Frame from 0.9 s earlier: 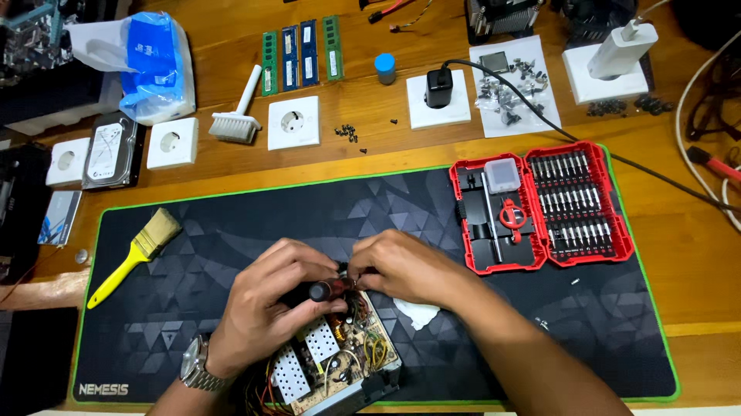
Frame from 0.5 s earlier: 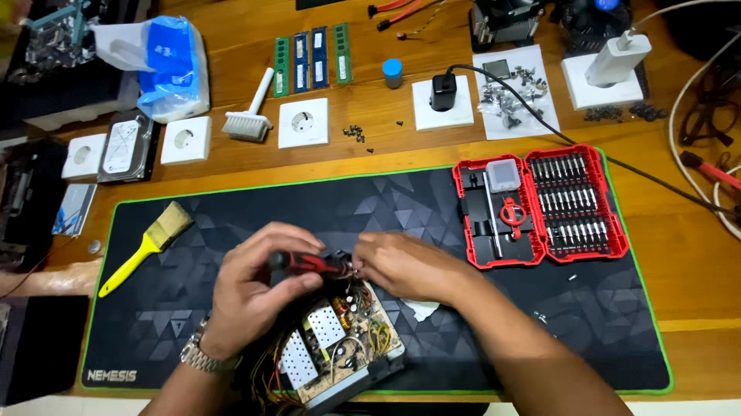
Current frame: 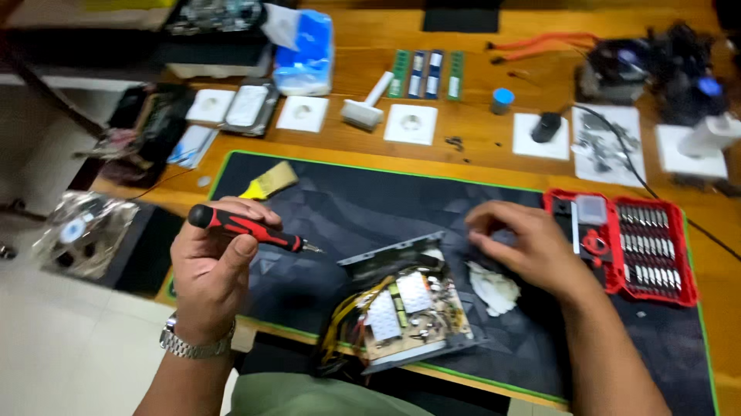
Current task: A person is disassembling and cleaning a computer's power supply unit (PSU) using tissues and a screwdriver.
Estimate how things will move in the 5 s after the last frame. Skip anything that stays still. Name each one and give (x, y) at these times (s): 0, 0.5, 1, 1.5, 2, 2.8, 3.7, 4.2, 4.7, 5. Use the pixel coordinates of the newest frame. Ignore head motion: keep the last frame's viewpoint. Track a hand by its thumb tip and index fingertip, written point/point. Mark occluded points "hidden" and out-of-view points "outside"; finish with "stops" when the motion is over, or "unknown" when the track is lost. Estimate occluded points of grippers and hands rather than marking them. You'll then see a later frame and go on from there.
red and black screwdriver: (251, 229) (153, 298) (158, 292) (161, 264) (296, 253) (484, 284) (488, 289) (503, 290) (484, 301) (474, 307)
left hand: (252, 240)/(255, 218) (147, 300)/(150, 286) (150, 293)/(155, 280) (152, 264)/(161, 249) (321, 269)/(325, 246) (477, 301)/(476, 293) (478, 296)/(465, 293) (434, 372)/(437, 251) (425, 372)/(442, 257) (429, 372)/(442, 258)
right hand: (472, 239)/(469, 231) (303, 285)/(302, 287) (270, 276)/(276, 273) (218, 269)/(224, 265) (293, 303)/(288, 261) (482, 300)/(485, 272) (487, 296)/(491, 277) (505, 302)/(506, 276) (485, 311)/(480, 293) (475, 319)/(471, 301)

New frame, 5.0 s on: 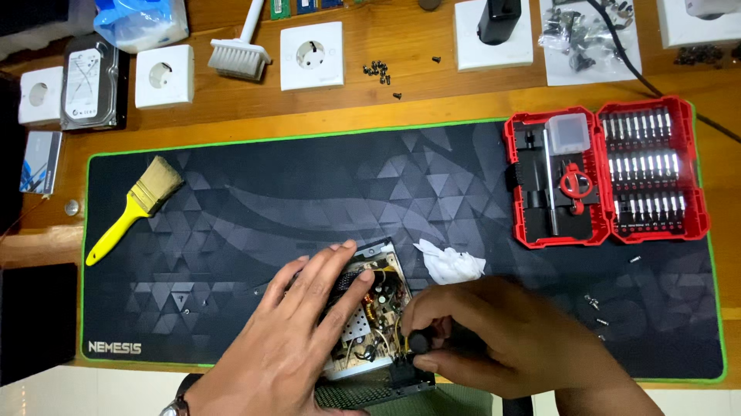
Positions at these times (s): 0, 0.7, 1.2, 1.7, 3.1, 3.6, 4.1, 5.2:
red and black screwdriver: (418, 344) (407, 363) (398, 379) (395, 360) (382, 386) outside (105, 327) (120, 308)
open power supply unit with cables: (353, 324) (355, 324) (352, 321) (350, 314) (345, 315) (331, 334) stops
left hand: outside/(374, 273) (392, 367)/(399, 304) (416, 377)/(412, 361) (427, 372)/(391, 347) (404, 415)/(387, 376) outside (116, 332)/(99, 342) (120, 320)/(112, 316)
right hand: (419, 364)/(414, 334) (423, 380)/(411, 374) (431, 415)/outside (429, 345)/(441, 356) (438, 326)/(438, 326) (306, 358)/(313, 359) (194, 316)/(200, 316) outside/(343, 406)

